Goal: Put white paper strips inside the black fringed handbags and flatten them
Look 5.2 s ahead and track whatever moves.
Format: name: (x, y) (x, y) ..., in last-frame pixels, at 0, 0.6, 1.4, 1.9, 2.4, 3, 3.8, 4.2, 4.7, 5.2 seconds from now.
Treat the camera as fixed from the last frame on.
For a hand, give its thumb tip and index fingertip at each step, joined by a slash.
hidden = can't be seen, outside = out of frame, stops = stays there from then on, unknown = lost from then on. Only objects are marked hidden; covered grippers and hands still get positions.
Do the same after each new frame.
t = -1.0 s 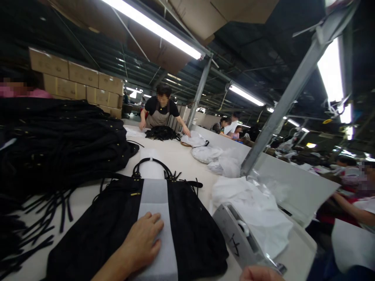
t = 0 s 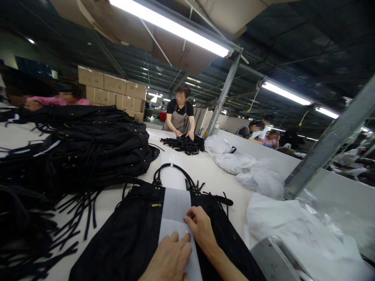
black fringed handbag with white paper band: (167, 238) (167, 238) (167, 238) (167, 238) (167, 238) (167, 238) (167, 238) (167, 238) (170, 235) (173, 222)
small piece of clear tape: hidden hidden hidden outside outside (167, 222) hidden hidden hidden hidden
left hand: (177, 280)/(189, 252) (183, 278)/(191, 259) (181, 264)/(183, 245) (184, 266)/(185, 257) (182, 269)/(188, 256) (184, 260)/(188, 256) (184, 258)/(185, 256) (180, 278)/(185, 259) (234, 275)/(243, 272) (233, 234)/(242, 244)
right hand: (186, 218)/(187, 218) (186, 214)/(190, 212) outside outside (218, 276)/(209, 276) (168, 217)/(168, 222) (168, 216)/(173, 211) (241, 237)/(237, 243) outside/(256, 280) outside/(262, 263)

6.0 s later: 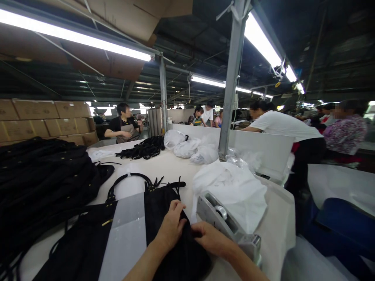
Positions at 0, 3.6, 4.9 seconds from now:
black fringed handbag with white paper band: (126, 238) (125, 250) hidden
left hand: (181, 221)/(187, 213) (191, 256)/(196, 243) unknown

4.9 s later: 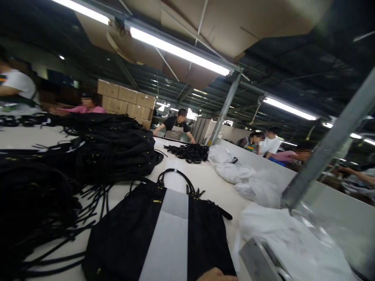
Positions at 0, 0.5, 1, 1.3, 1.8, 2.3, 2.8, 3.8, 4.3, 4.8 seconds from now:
black fringed handbag with white paper band: hidden (153, 228) (157, 212) (159, 207) (159, 206) (159, 210) (158, 212) (163, 203) (162, 201) (166, 203)

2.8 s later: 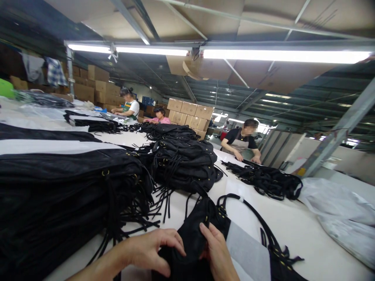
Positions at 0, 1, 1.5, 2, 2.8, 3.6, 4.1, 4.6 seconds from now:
black fringed handbag with white paper band: (229, 251) (232, 240) (230, 235) (233, 240) (232, 241) (233, 251) (232, 252) (243, 279)
left hand: (171, 280)/(187, 259) (196, 240)/(199, 237) (204, 231)/(201, 224) (214, 210)/(211, 211) (203, 206)/(199, 208) (206, 211)/(202, 211) (206, 203)/(202, 205) (201, 237)/(208, 220)
right hand: (198, 223)/(195, 228) (195, 221)/(195, 228) (192, 223)/(196, 221) (185, 234)/(187, 230) (184, 249)/(187, 217) (180, 244)/(177, 220) (154, 256)/(155, 238) (154, 269)/(152, 241)

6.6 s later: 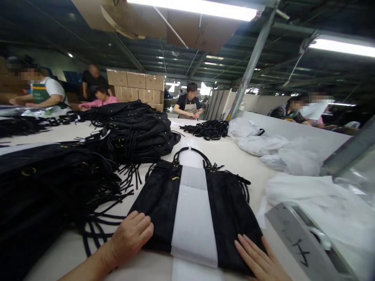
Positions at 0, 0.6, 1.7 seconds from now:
black fringed handbag with white paper band: (195, 215) (194, 217) (193, 206)
left hand: (150, 227)/(152, 231) (144, 236)/(151, 241) (143, 233)/(154, 233)

